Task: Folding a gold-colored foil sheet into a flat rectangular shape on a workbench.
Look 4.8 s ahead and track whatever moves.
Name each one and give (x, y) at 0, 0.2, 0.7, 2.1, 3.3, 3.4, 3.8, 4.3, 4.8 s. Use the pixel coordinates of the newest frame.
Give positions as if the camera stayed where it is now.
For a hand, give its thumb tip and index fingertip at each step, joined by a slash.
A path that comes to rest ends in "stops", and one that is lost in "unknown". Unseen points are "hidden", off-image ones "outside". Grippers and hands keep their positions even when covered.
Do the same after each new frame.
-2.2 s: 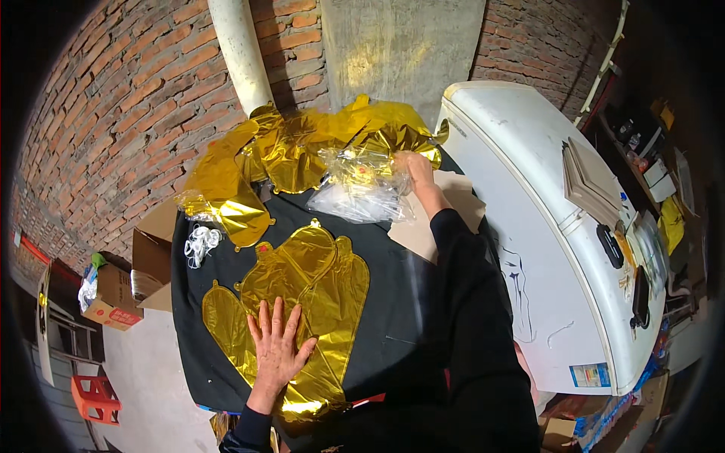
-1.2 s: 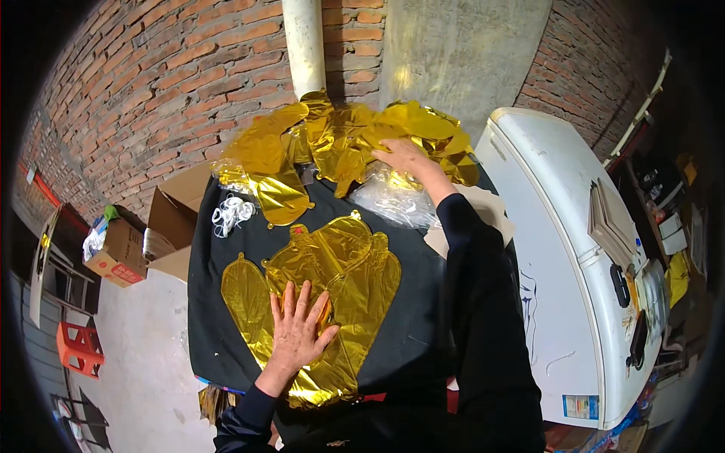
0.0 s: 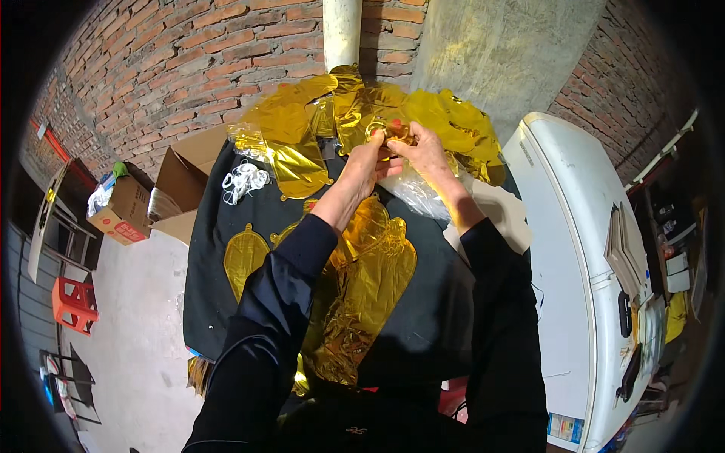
gold foil balloon sheet: (372, 122) (371, 123) (486, 109) (436, 124) (219, 234) (215, 221) (284, 245) (316, 291) (317, 299)
left hand: (379, 130)/(393, 142) (384, 136)/(386, 140) (359, 129)/(356, 131) (445, 63)/(426, 62) (114, 139)/(128, 125) (100, 135)/(113, 121) (231, 332)/(237, 316) (310, 373)/(317, 362) (303, 376)/(310, 364)
right hand: (388, 140)/(400, 143) (395, 136)/(399, 141) (611, 98)/(611, 101) (489, 30)/(431, 14) (279, 285)/(268, 247) (264, 262)/(263, 240) (334, 180)/(330, 174) (361, 209)/(352, 205) (371, 209)/(356, 203)

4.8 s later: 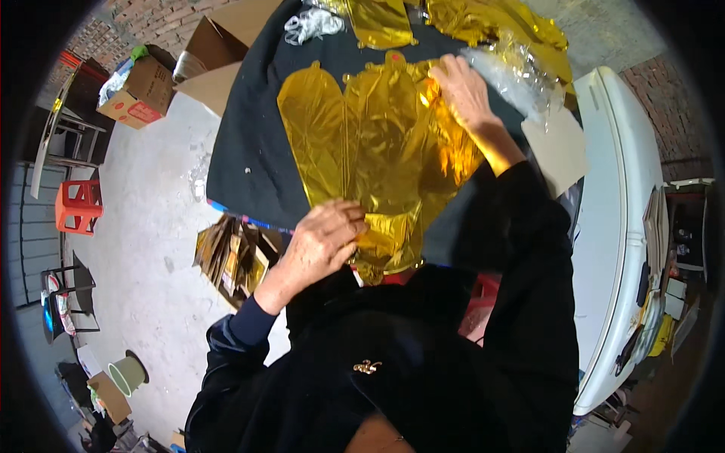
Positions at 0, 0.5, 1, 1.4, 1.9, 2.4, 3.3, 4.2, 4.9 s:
gold foil balloon sheet: (383, 153) (382, 155) (386, 160) (386, 159) (387, 161) (385, 158) (397, 161) (404, 165) (402, 170)
left hand: (351, 241)/(363, 225) (346, 234)/(371, 213) (353, 226)/(369, 206) (358, 217)/(371, 201) (335, 223)/(364, 210) (341, 264)/(377, 224) (380, 291)/(406, 240) (417, 174)/(411, 126) (419, 164)/(412, 117)
right hand: (450, 82)/(435, 71) (434, 185)/(420, 170) (422, 265)/(418, 242) (425, 252)/(421, 243) (409, 252)/(406, 245) (403, 266)/(399, 240) (422, 253)/(417, 239) (429, 253)/(416, 243) (485, 145)/(489, 128)

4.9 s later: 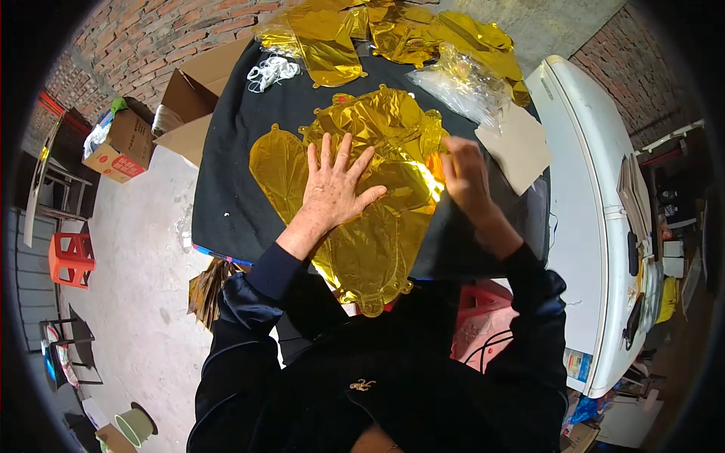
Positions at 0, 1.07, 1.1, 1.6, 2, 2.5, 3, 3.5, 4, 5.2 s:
left hand: (383, 190)/(370, 147) (384, 192)/(371, 149) (384, 191)/(371, 149) (388, 191)/(372, 144) (386, 190)/(368, 146) (386, 191)/(362, 149) (373, 179)/(349, 144) (363, 124)/(357, 107) (354, 136)/(349, 111) (377, 138)/(374, 111)
right hand: (442, 160)/(443, 143) (430, 141)/(432, 129) (428, 137)/(431, 125) (400, 102)/(418, 95) (381, 65)/(381, 73) (377, 126)/(373, 123) (373, 142)/(359, 129) (371, 148)/(365, 136) (378, 136)/(366, 122) (419, 154)/(418, 142)

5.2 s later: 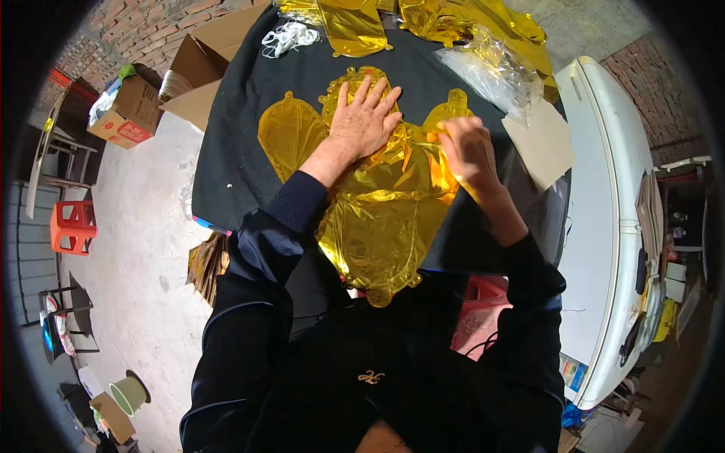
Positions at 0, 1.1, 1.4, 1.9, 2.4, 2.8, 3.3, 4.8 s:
right hand: (441, 137)/(442, 124) (434, 156)/(448, 158) (422, 156)/(421, 152) (416, 177)/(411, 163) (412, 184)/(404, 168) (416, 184)/(405, 168) (414, 190)/(410, 183) (396, 106)/(415, 105)

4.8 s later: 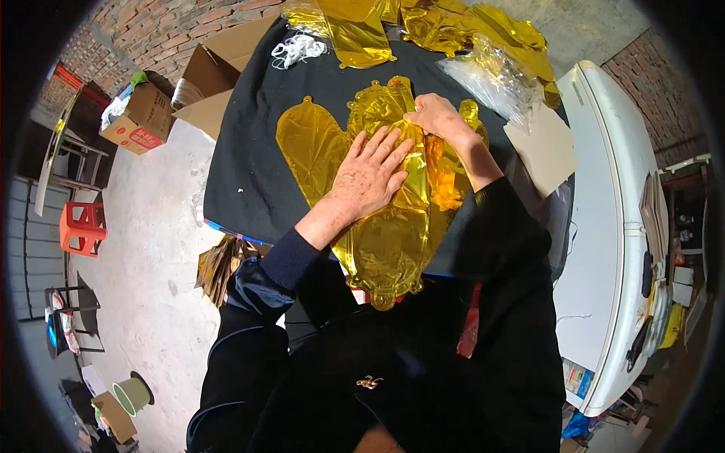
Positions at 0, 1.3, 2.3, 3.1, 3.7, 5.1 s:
left hand: (404, 175)/(406, 140) (431, 151)/(428, 123) (408, 167)/(405, 130) (403, 165)/(404, 133) (407, 166)/(409, 134) (401, 172)/(408, 147)
right hand: (402, 115)/(420, 114) (403, 174)/(403, 137) (409, 168)/(411, 131) (480, 157)/(487, 149) (480, 142)/(489, 141) (437, 178)/(435, 159)

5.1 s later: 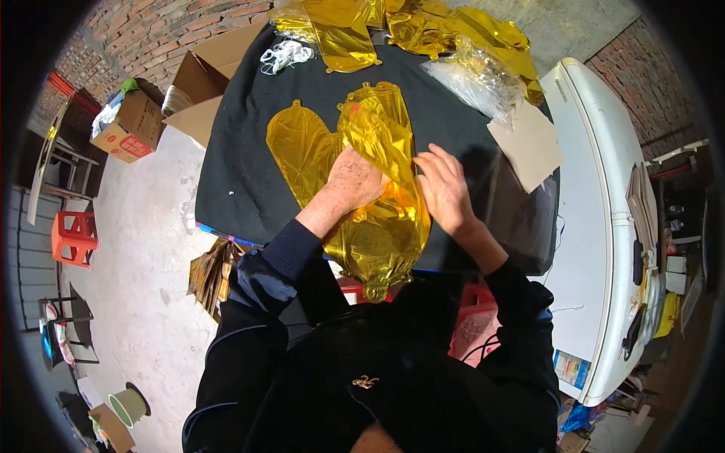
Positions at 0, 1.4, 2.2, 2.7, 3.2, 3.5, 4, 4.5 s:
gold foil balloon sheet: (374, 193) (368, 193) (363, 196) (365, 199) (364, 198) (361, 198) (356, 194) (362, 192)
left hand: (388, 172)/(395, 147) (378, 126)/(360, 120) (408, 147)/(415, 126) (401, 154)/(411, 132) (395, 159)/(410, 135) (389, 156)/(406, 129) (292, 175)/(270, 158) (301, 170)/(289, 167)
right hand: (423, 176)/(421, 158) (379, 203)/(376, 167) (375, 207)/(373, 170) (384, 264)/(381, 215) (395, 164)/(397, 150) (384, 153)/(388, 137) (375, 165)/(372, 148) unknown

